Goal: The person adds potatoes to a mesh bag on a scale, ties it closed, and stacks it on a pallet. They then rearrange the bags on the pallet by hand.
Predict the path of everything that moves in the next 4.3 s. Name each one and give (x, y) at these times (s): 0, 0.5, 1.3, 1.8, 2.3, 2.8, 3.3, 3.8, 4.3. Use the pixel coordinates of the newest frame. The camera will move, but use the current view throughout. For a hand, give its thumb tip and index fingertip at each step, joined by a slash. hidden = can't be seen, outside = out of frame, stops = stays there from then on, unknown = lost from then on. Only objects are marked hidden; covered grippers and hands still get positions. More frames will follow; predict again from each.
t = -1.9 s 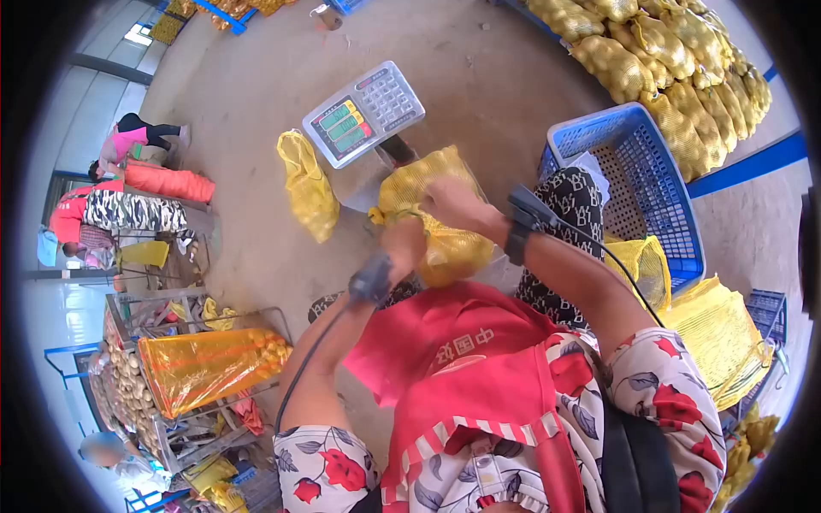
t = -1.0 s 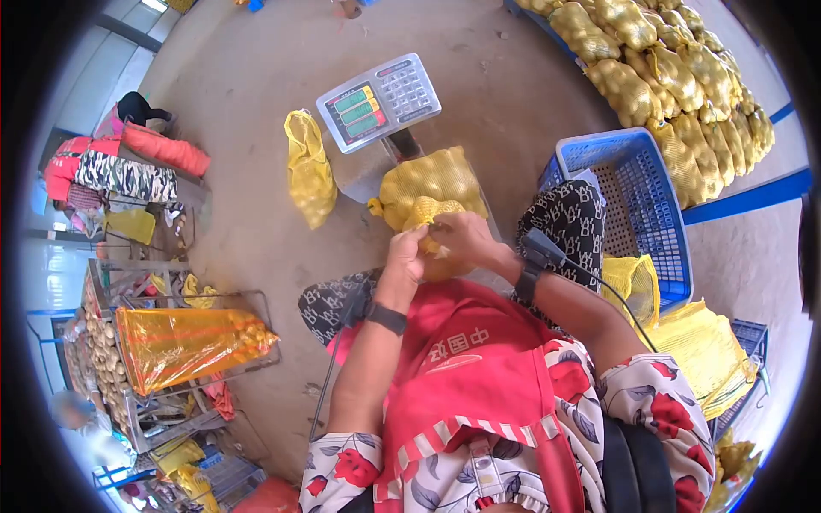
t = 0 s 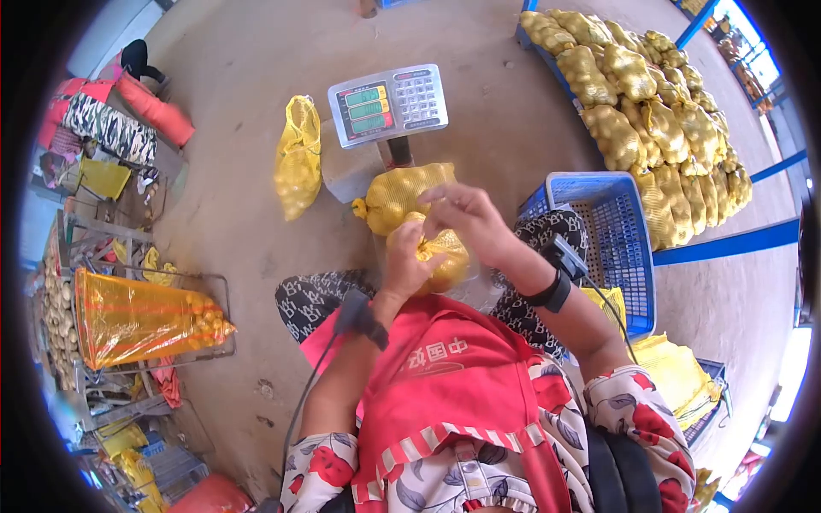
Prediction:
yellow mesh bag of potatoes: (436, 256) (460, 268) (741, 70) hidden hidden hidden hidden hidden hidden
yellow mesh bag of potatoes: (298, 160) (298, 160) (298, 160) (298, 160) (312, 147) (283, 189) (374, 253) (414, 242) (415, 246)
left hand: (440, 252)/(428, 225) (406, 275)/(403, 282) (651, 125)/(662, 100) (281, 209)/(272, 209) (300, 112)/(275, 110) (235, 135)/(234, 141) (245, 197)/(245, 215) (333, 215)/(330, 222) (341, 241)/(338, 247)
right hand: (436, 207)/(420, 205) (426, 286)/(408, 284) (759, 112)/(756, 116) (429, 232)/(429, 235) (305, 150)/(309, 161) (291, 202)/(291, 205) (413, 196)/(401, 201) (466, 195)/(453, 192) (466, 204)/(453, 200)

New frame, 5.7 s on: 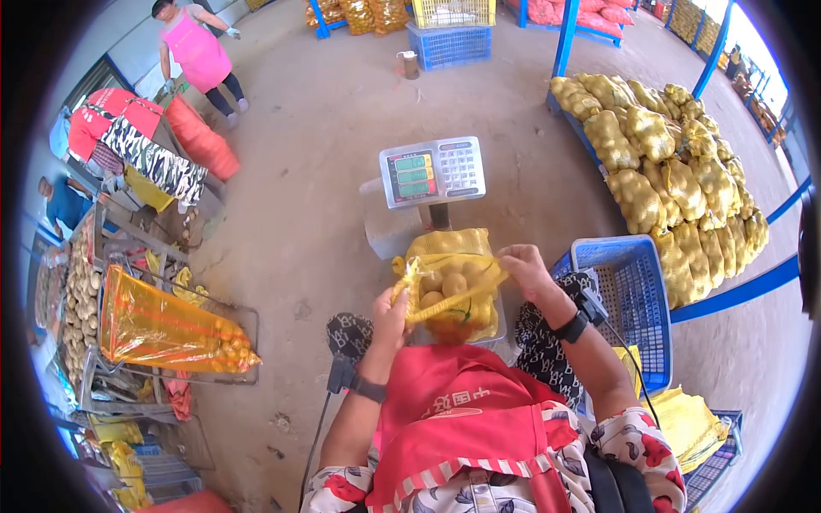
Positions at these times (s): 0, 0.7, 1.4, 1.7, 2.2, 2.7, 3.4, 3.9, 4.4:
left hand: (404, 288)/(410, 288) (408, 285)/(412, 290) (414, 280)/(412, 280) (416, 278)/(415, 280) (414, 273)/(411, 275) (417, 294)/(415, 294) (414, 285)/(411, 287) (414, 280)/(414, 280) (423, 270)/(421, 271)
right hand: (501, 257)/(495, 257) (503, 263)/(496, 262) (496, 269)/(497, 259) (498, 259)/(506, 253) (470, 253)/(471, 246) (434, 282)/(437, 273) (424, 278)/(437, 270) (426, 266)/(431, 266) (609, 273)/(559, 273)

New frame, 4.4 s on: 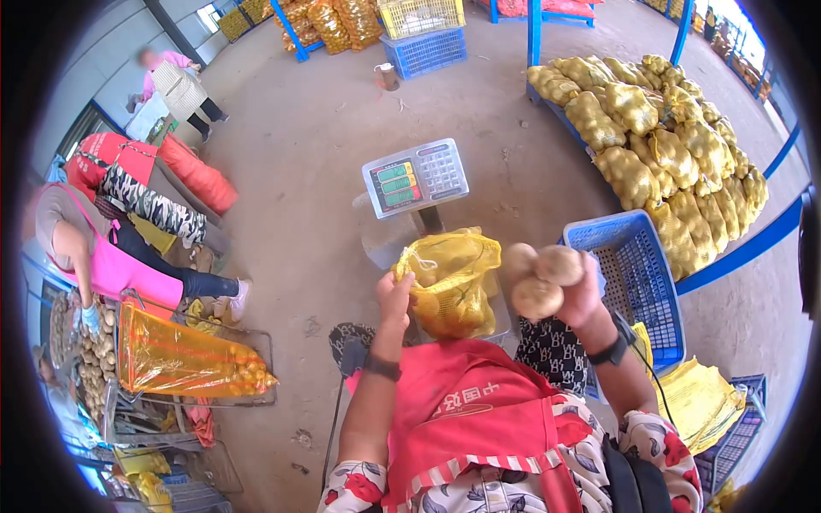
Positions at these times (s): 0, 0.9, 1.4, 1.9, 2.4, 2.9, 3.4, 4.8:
yellow mesh bag of potatoes: (452, 285) (481, 287) (481, 287) (481, 287) (462, 291) (454, 290) (444, 296) (452, 301)
mostly empty yellow mesh bag: (638, 346) (620, 355) (621, 353) (629, 358) (618, 359) stops
handful of three potatoes: (539, 277) (658, 360) (626, 362) hidden hidden hidden hidden hidden
left hand: (411, 272)/(411, 273) (620, 351)/(619, 342) (599, 335)/(600, 340) (603, 350)/(603, 338) (430, 255)/(427, 245) (426, 294)/(419, 269) (421, 314)/(406, 279) (424, 314)/(414, 287)
right hand: (589, 249)/(539, 256) (687, 357)/(662, 347) (619, 366)/(631, 356) (621, 372)/(618, 370) (606, 374)/(605, 362) (619, 381)/(618, 372) (620, 368)/(624, 364) (641, 354)/(639, 352)

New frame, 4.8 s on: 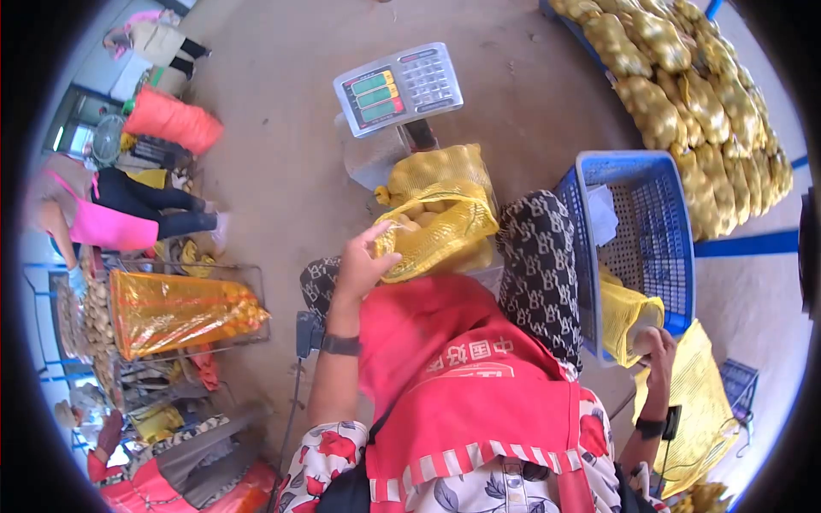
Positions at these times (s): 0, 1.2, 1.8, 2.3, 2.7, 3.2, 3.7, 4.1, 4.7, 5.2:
yellow mesh bag of potatoes: (436, 235) (431, 234) (422, 231) (425, 226) (431, 229) (424, 231) (424, 230) (432, 228) (438, 218) (411, 234)
potato: (644, 341) (445, 236) hidden hidden hidden hidden hidden hidden hidden hidden
pair of potatoes: hidden hidden hidden hidden hidden (429, 199) (438, 193) (443, 182) (442, 202) (429, 213)
left hand: (397, 255)/(387, 221) (385, 242)/(377, 213) (372, 239)/(372, 214) (380, 232)/(381, 210) (391, 227)/(389, 211) (406, 210)/(392, 188) (403, 209)/(369, 183) (403, 223)/(400, 215) (389, 223)/(391, 203) (341, 230)/(343, 216)
right hand: (649, 328)/(647, 323) (438, 256)/(451, 245) (420, 221)/(417, 220) (418, 229)/(417, 224) (437, 228)/(443, 210) (428, 209)/(443, 186) (433, 205)/(449, 183) (438, 191)/(449, 175) (441, 207)/(444, 207) (441, 227)/(437, 223)

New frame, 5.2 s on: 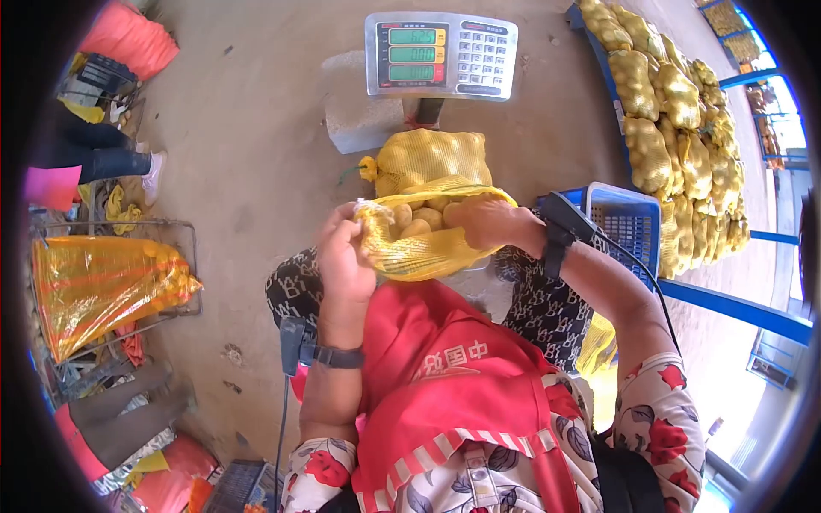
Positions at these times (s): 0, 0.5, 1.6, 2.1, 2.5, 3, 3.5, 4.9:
yellow mesh bag of potatoes: (430, 237) (435, 235) (453, 248) (477, 239) (475, 240) (480, 246) (465, 225) (503, 292)
pair of potatoes: (455, 215) hidden hidden (696, 354) (613, 347) hidden hidden hidden
left hand: (357, 225)/(361, 206) (388, 218)/(386, 207) (422, 217)/(410, 201) (409, 215)/(412, 205) (408, 225)/(409, 212) (434, 258)/(432, 244) (441, 249)/(419, 231) (438, 310)/(450, 306)
right hand: (469, 236)/(460, 228) (448, 220)/(448, 214) (464, 222)/(465, 208) (707, 359)/(703, 331) (608, 348)/(614, 339) (613, 346)/(613, 341) (540, 215)/(556, 175) (575, 234)/(564, 222)

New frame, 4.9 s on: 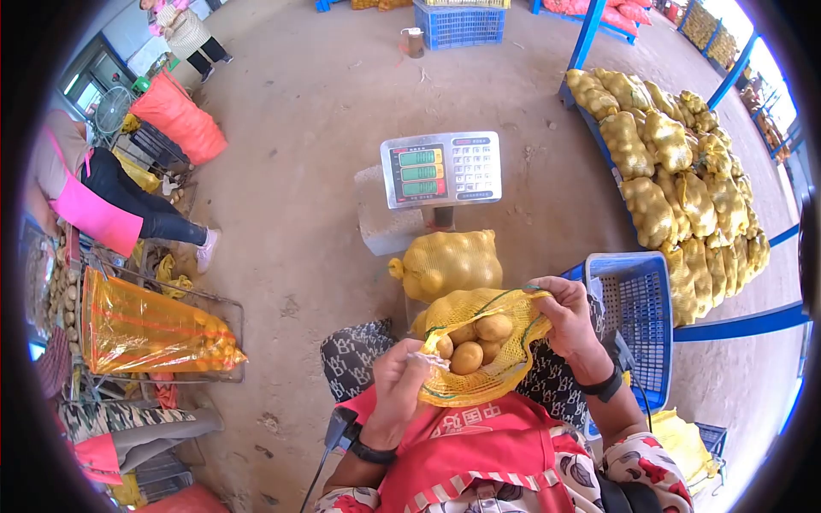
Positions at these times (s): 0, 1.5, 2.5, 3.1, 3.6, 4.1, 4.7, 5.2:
yellow mesh bag of potatoes: (475, 344) (466, 314) (460, 309) (456, 316) (441, 329) (420, 398) (449, 354) (472, 330)
white paper label: hidden (589, 315) (592, 311) (429, 323) (435, 323) hidden hidden hidden
left hand: (425, 353)/(435, 353) (410, 327)/(409, 319) (410, 323)/(406, 314) (405, 324)/(408, 321) (396, 315)/(401, 315) (463, 341)/(453, 322) (414, 316)/(426, 304) (448, 307)/(472, 320)
right hand: (535, 297)/(523, 290) (582, 323)/(587, 320) (591, 310)/(589, 310) (443, 328)/(430, 320) (482, 333)/(484, 330) (484, 386)/(500, 389) (468, 295)/(462, 307) (445, 407)/(453, 400)

